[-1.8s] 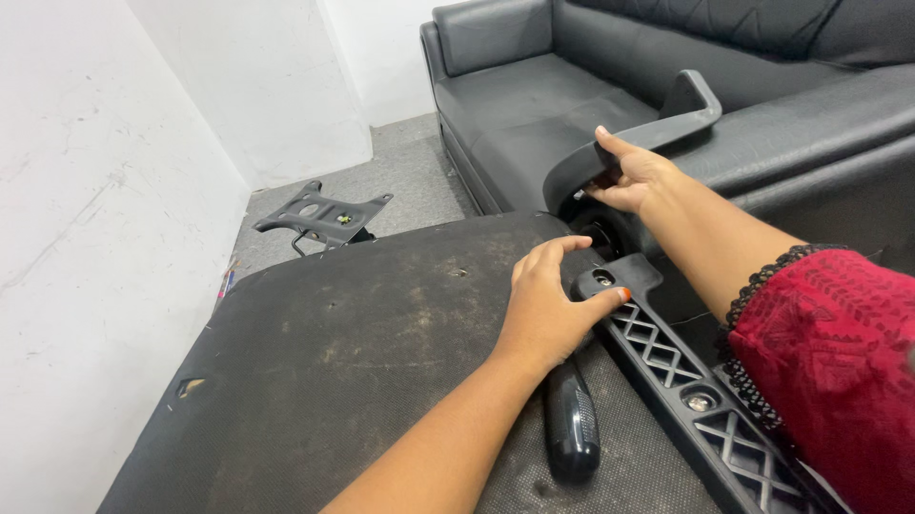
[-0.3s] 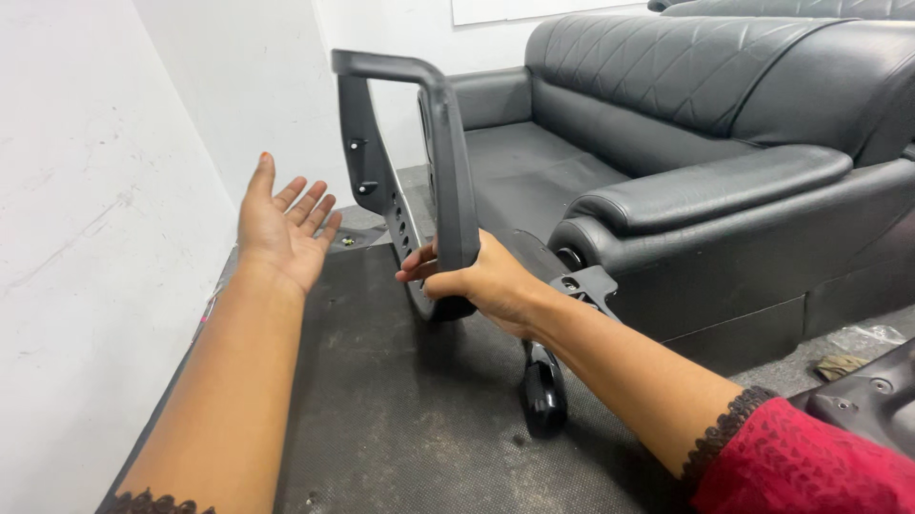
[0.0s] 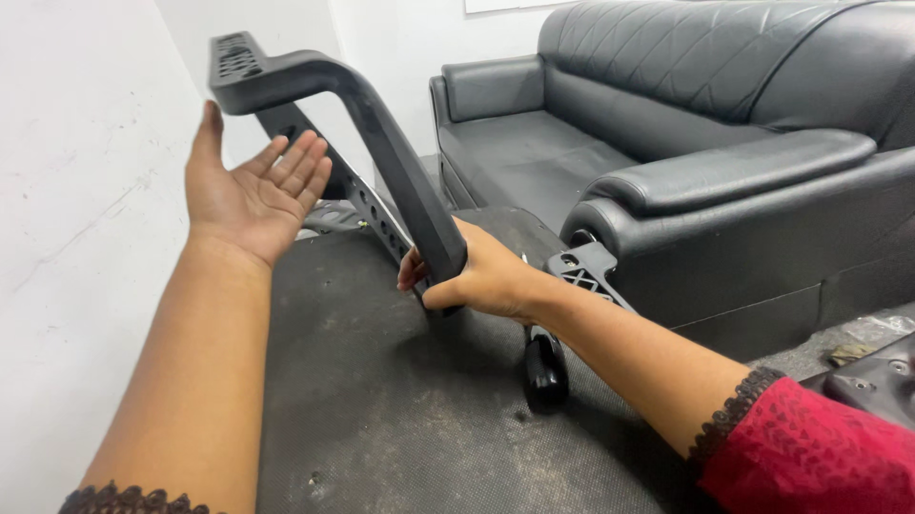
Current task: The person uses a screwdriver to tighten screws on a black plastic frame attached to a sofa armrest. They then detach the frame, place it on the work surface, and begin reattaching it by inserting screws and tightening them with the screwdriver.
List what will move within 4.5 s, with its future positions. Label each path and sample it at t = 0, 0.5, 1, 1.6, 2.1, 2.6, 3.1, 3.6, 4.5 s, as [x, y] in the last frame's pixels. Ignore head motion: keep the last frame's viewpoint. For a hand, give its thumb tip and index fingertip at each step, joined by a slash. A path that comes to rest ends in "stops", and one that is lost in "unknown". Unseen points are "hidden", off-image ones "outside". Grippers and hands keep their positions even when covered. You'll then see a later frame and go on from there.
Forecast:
black plastic armrest frame: [343, 171] [216, 213] [204, 243] [215, 289] [226, 313] [222, 316] [211, 330] [174, 373] [187, 400]
left hand: [209, 113]/[283, 142] [57, 155]/[99, 159] [74, 219]/[104, 208] [150, 281]/[201, 290] [148, 322]/[112, 329] [136, 370]/[182, 337] [236, 383]/[191, 350] [300, 380]/[223, 398] [271, 305]/[209, 371]
right hand: [428, 301]/[409, 252] [407, 320]/[366, 279] [421, 273]/[417, 218] [379, 272]/[344, 230] [403, 301]/[368, 281] [391, 299]/[366, 277] [410, 300]/[382, 265] [396, 306]/[382, 233] [300, 391]/[291, 282]

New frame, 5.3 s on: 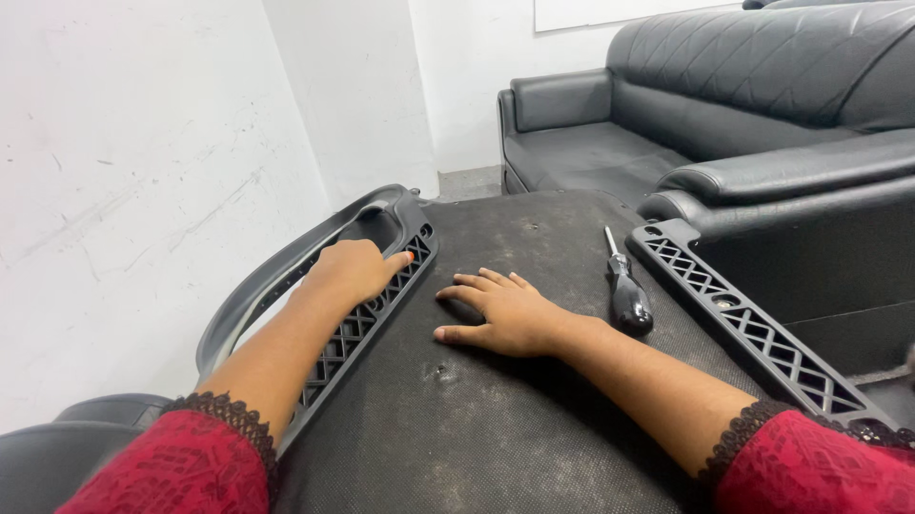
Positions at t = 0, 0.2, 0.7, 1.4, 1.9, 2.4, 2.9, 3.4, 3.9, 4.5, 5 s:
black plastic armrest frame: [336, 321] [339, 316] [305, 329] [314, 371] [315, 363] [310, 359] [317, 361] [310, 359] [310, 353] [362, 311] [362, 311]
left hand: [410, 256]/[371, 288] [411, 250]/[368, 281] [361, 245]/[327, 293] [353, 306]/[317, 332] [358, 282]/[326, 314] [347, 270]/[332, 288] [334, 285]/[330, 295] [334, 277]/[323, 287] [344, 274]/[331, 251] [441, 240]/[436, 212] [570, 240]/[570, 216]
right hand: [440, 338]/[443, 296] [446, 334]/[453, 292] [453, 325]/[464, 281] [455, 320]/[467, 278] [451, 311]/[468, 271] stops

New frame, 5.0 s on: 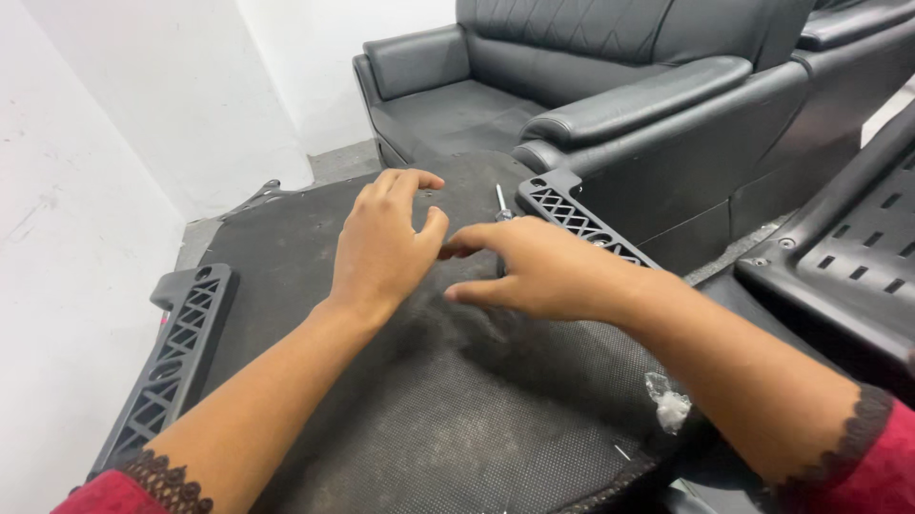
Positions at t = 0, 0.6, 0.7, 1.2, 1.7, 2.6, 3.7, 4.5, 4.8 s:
metal screw with washer: hidden hidden hidden hidden hidden [901, 486] hidden [799, 287] [716, 270]
left hand: [433, 211]/[431, 186] [559, 225]/[566, 205] [608, 220]/[618, 199] [826, 235]/[852, 206] [889, 323]/[903, 278] [878, 360]/[873, 311] [876, 353]/[864, 315] [770, 303]/[766, 274] [692, 249]/[697, 235]
right hand: [451, 302]/[444, 254] [603, 235]/[615, 207] [612, 237]/[618, 210] [663, 312]/[655, 287] [768, 374]/[788, 359] [891, 494]/outside [880, 486]/[906, 486] [812, 298]/[809, 300] [715, 231]/[703, 238]

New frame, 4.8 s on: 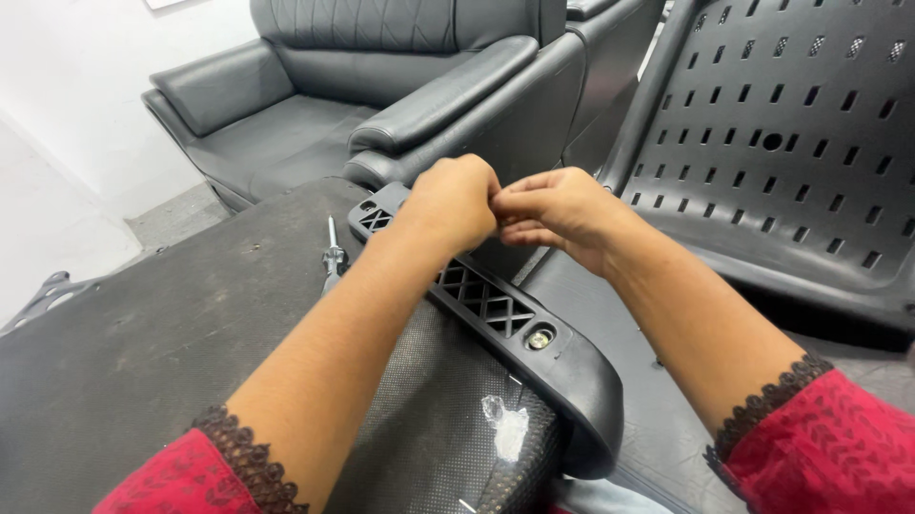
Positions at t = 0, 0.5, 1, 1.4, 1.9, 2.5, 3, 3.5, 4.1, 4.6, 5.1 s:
metal screw with washer: [518, 233] [403, 237] [276, 242] [257, 274] [141, 346] [68, 394] [73, 388] [55, 392] [55, 395] outside outside
metal screw with washer: hidden hidden [278, 226] [264, 261] [224, 289] [160, 344] [64, 362] hidden hidden hidden outside
left hand: [490, 220]/[494, 206] [353, 201]/[356, 193] [272, 263]/[282, 255] [248, 290]/[266, 279] [131, 368]/[154, 354] [70, 416]/[77, 398] [80, 409]/[80, 390] [68, 417]/[63, 393] outside outside outside
right hand: [497, 200]/[494, 207] [359, 169]/[367, 171] [282, 245]/[263, 222] [274, 277]/[252, 254] [234, 292]/[222, 284] [170, 358]/[175, 341] [74, 377]/[43, 364] [54, 404]/[51, 388] [65, 392]/[60, 373] outside outside

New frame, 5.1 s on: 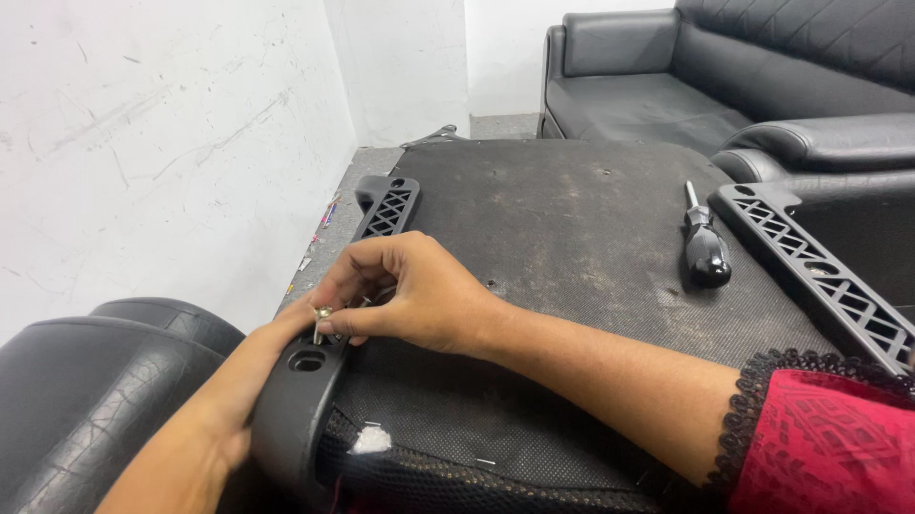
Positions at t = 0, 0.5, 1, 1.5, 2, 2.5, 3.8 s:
black plastic armrest frame: [350, 278] [352, 276] [357, 275] [347, 278] [348, 287] [354, 273] [357, 258]
metal screw with washer: [319, 323] [311, 339] [321, 333] [328, 284] [326, 314] [304, 353] [311, 347]
left hand: [319, 306]/[343, 304] [316, 340]/[328, 292] [344, 405]/[304, 344] [340, 405]/[316, 308] [340, 453]/[295, 338] [340, 443]/[292, 335] [351, 403]/[300, 326]
right hand: [325, 328]/[322, 309] [325, 343]/[325, 325] [333, 336]/[337, 321] [332, 283]/[337, 267] [336, 317]/[338, 303] [315, 354]/[305, 339] [310, 348]/[291, 340]

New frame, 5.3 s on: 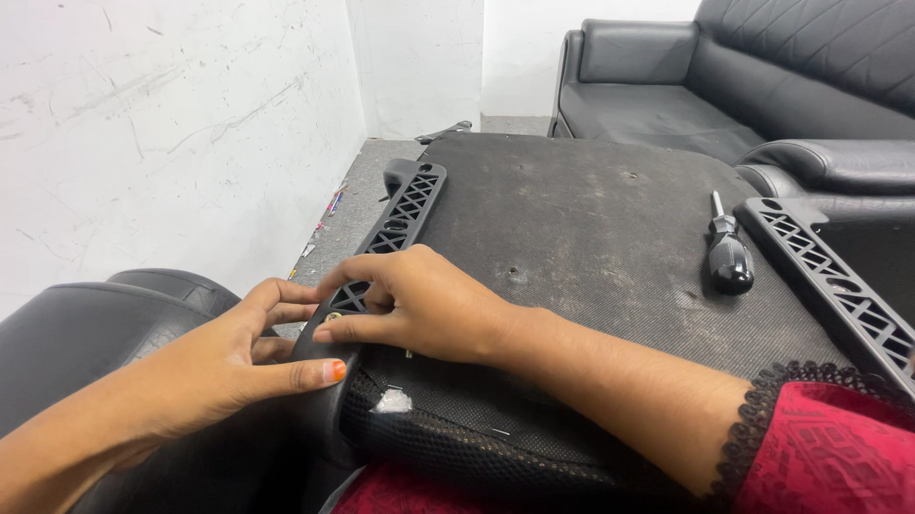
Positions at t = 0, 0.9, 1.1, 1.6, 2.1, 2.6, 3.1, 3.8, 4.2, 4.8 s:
right hand: [339, 339]/[337, 304] [326, 334]/[312, 318] [330, 331]/[338, 314] [331, 331]/[320, 322] [335, 329]/[312, 313] [342, 327]/[321, 313] [340, 333]/[325, 303] [340, 326]/[317, 316] [339, 334]/[339, 306] [340, 340]/[336, 308]

